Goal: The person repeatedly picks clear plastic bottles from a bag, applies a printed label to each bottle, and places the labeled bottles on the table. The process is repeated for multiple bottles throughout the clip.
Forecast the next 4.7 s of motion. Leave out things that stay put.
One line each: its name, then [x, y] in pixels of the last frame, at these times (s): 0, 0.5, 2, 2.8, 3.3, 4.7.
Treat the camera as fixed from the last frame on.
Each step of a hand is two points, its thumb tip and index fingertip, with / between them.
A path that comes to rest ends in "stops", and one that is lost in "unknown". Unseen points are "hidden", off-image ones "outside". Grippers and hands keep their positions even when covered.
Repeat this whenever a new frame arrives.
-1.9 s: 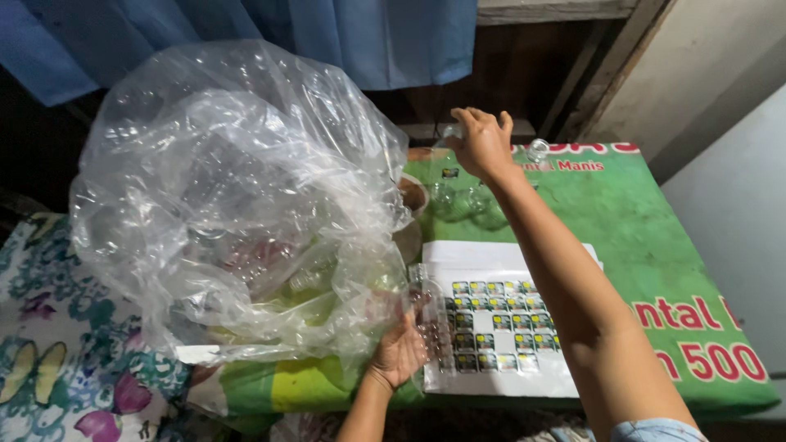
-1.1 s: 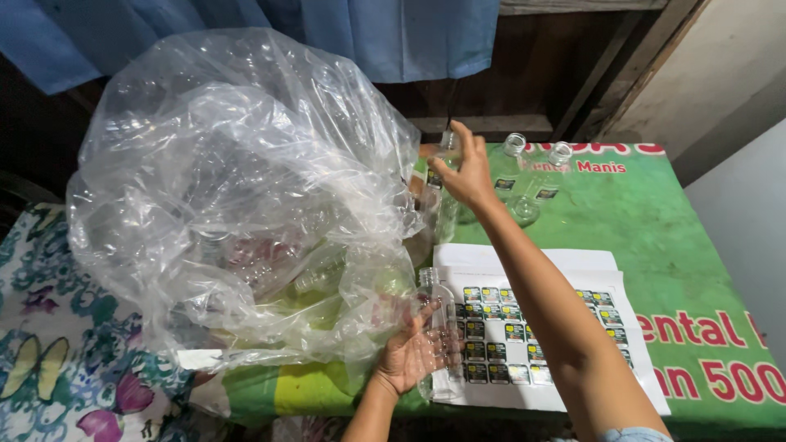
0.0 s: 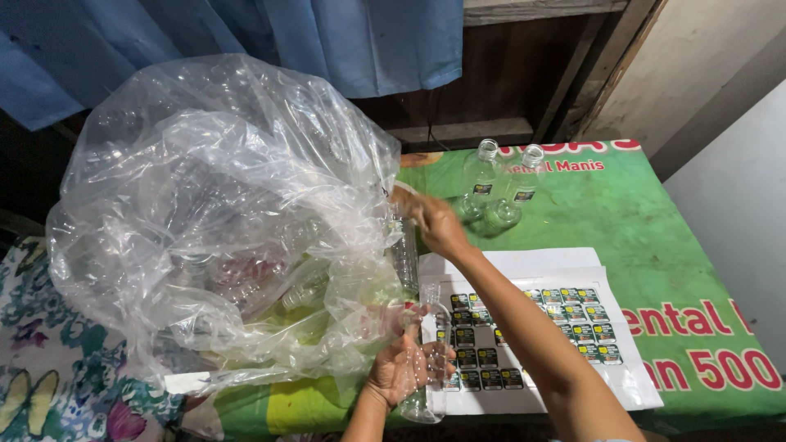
clear plastic bottle: [479, 184] [461, 194] [434, 245] stops
clear plastic bottle: [517, 190] [517, 190] [519, 190] [474, 236] [469, 237] [469, 223]
clear plastic bottle: [425, 362] [424, 362] [429, 367] [428, 370] [432, 370] [413, 341]
left hand: [405, 340]/[430, 310] [403, 341]/[431, 307] [411, 344]/[444, 319] [412, 345]/[446, 320] [414, 350]/[446, 321] [419, 329]/[417, 301]
right hand: [416, 210]/[418, 191] [470, 162]/[471, 141] [484, 207]/[539, 184] [463, 273]/[503, 236] [446, 291]/[493, 236] [452, 310]/[488, 261]

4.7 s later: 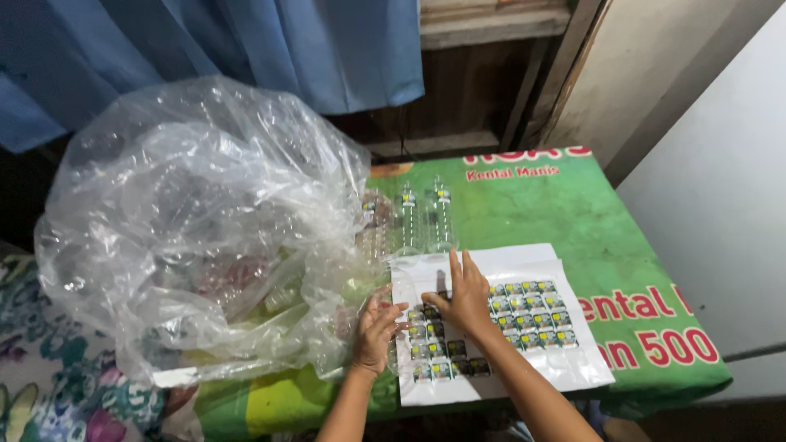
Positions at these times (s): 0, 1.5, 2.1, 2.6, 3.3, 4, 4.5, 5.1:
clear plastic bottle: [388, 322] [393, 330] [403, 330] [404, 331] [440, 393] [440, 400] stops
small black and yellow label: hidden [466, 319] [466, 319] [463, 320] [462, 334] [462, 344] [476, 335] [453, 332]
left hand: [393, 309]/[391, 286] [387, 321]/[396, 307] [397, 325]/[400, 310] [398, 324]/[399, 310] [425, 382]/[447, 346] [421, 390]/[446, 355] [417, 384]/[439, 349] [427, 388]/[441, 356]
right hand: [425, 297]/[457, 250] [490, 342]/[490, 328] [476, 314]/[472, 307] [487, 319]/[474, 302] [470, 341]/[470, 323] [468, 354]/[469, 338] [489, 350]/[495, 337] [459, 384]/[475, 335]

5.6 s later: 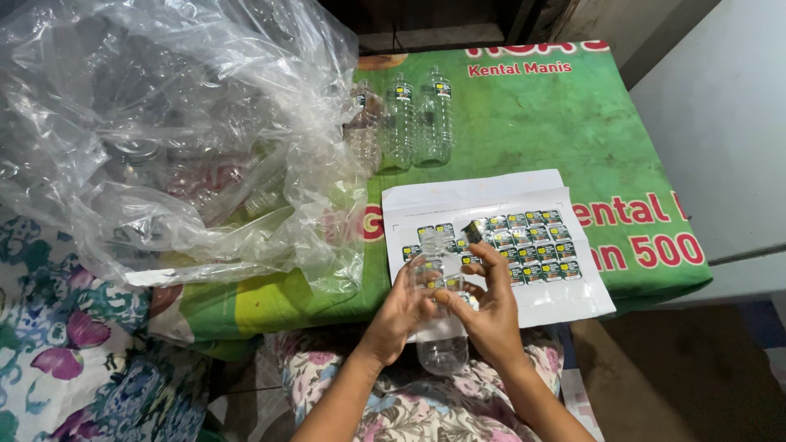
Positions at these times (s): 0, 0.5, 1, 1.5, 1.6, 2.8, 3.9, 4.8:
clear plastic bottle: [437, 304] [426, 307] [422, 307] [421, 307] [421, 308] [418, 304] [415, 300] [411, 306]
small black and yellow label: [473, 232] [459, 241] [465, 241] [436, 301] [435, 301] [433, 298] [434, 294] [425, 293]
left hand: [428, 300]/[422, 258] [413, 291]/[417, 261] [422, 301]/[416, 260] [412, 286]/[418, 258] [412, 288]/[417, 258] [418, 292]/[412, 255] [419, 293]/[406, 252] [413, 293]/[403, 257]
right hand: [443, 295]/[471, 249] [444, 301]/[465, 255] [456, 291]/[474, 254] [453, 301]/[459, 275] [452, 301]/[458, 275] [452, 298]/[459, 275] [462, 289]/[468, 265] [468, 289]/[469, 264]

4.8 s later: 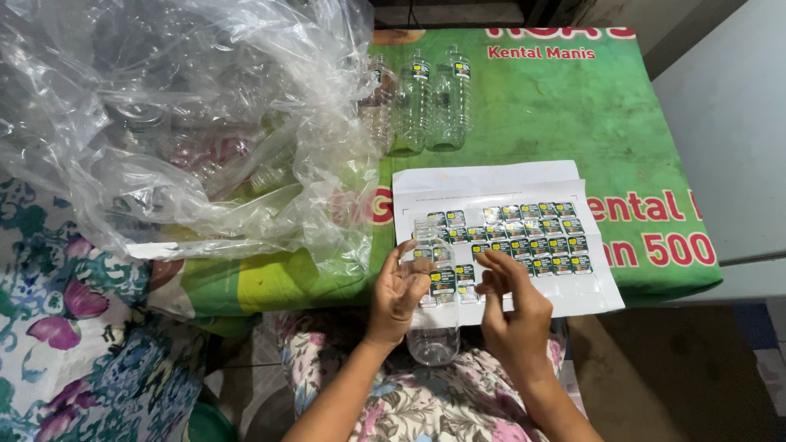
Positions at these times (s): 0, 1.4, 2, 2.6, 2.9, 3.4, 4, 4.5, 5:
clear plastic bottle: [431, 295] [435, 270] [500, 116] [496, 113] stops
clear plastic bottle: hidden hidden hidden hidden hidden hidden [287, 168] [258, 158] [370, 236]
small black and yellow label: [442, 281] [441, 256] [505, 99] [498, 84] stops
left hand: [427, 280]/[417, 242] [420, 254]/[415, 220] [427, 236]/[414, 209] [429, 234]/[413, 210] [414, 237]/[406, 213] [307, 217]/[299, 204] [301, 197]/[268, 168] [267, 165]/[238, 152] [295, 197]/[317, 168]
right hand: [485, 279]/[488, 253] [440, 312]/[458, 251] [485, 142]/[525, 129] [483, 114]/[525, 111] [436, 153]/[461, 128] [371, 227]/[373, 212] [371, 227]/[373, 217] [371, 222]/[373, 213] [448, 243]/[392, 222]

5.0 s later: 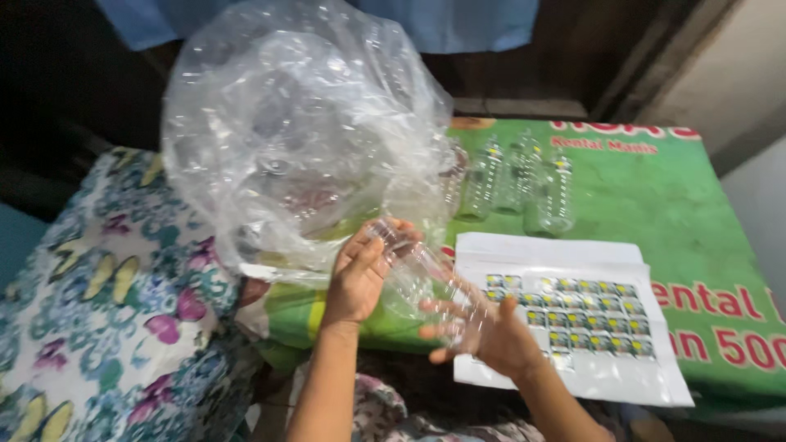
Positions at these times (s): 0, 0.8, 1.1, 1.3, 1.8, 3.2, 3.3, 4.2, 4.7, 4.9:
clear plastic bottle: [430, 282] [490, 301] [489, 301] [479, 309] [436, 284] [431, 289] [432, 289] [438, 286] stops
left hand: [375, 239]/[395, 219] [488, 295]/[473, 265] [489, 299]/[475, 265] [476, 302]/[466, 262] [440, 283]/[439, 261] [445, 289]/[435, 264] [446, 289]/[435, 264] [451, 286]/[437, 262] stops
right hand: [500, 299]/[449, 275] [468, 347]/[517, 307] [465, 348]/[516, 308] [469, 344]/[503, 307] [531, 289]/[529, 273] [511, 286]/[509, 277] [512, 285]/[510, 278] [500, 286]/[496, 276] stops

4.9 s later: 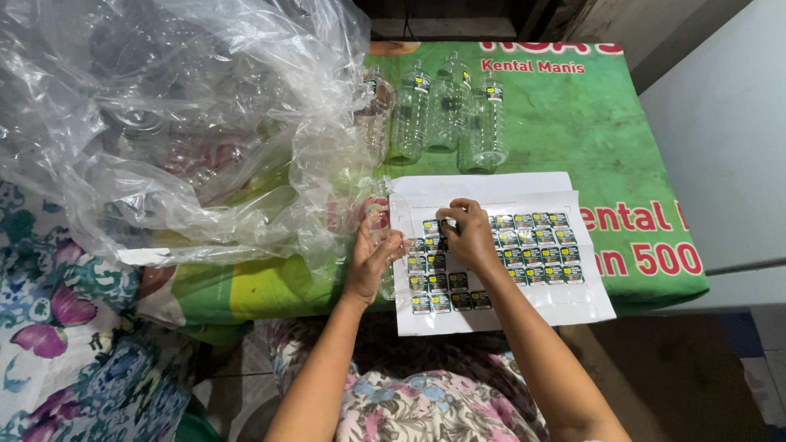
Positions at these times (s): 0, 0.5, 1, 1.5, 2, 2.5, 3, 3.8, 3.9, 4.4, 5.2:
clear plastic bottle: [382, 238] [382, 238] [383, 238] [382, 239] [390, 263] [415, 300] [433, 306] [424, 303] stops
small black and yellow label: [431, 227] [431, 227] [433, 227] [449, 208] [467, 244] [478, 249] [470, 214] [475, 229] [472, 247] [484, 257] [485, 254]
left hand: [396, 237]/[380, 210] [397, 237]/[383, 210] [398, 236]/[383, 214] [398, 236]/[383, 213] [406, 259]/[389, 219] [399, 279]/[412, 246] [429, 292]/[431, 253] [423, 294]/[435, 259] [411, 301]/[435, 261] [414, 309]/[442, 263] [418, 299]/[427, 250]
right hand: [445, 227]/[441, 216] [438, 225]/[440, 222] [441, 222]/[441, 222] [460, 209]/[458, 207] [479, 248]/[477, 233] [496, 263]/[497, 247] [445, 282]/[473, 229] [473, 262]/[486, 233] [483, 253]/[490, 231] [470, 260]/[472, 243] [496, 258]/[490, 254]

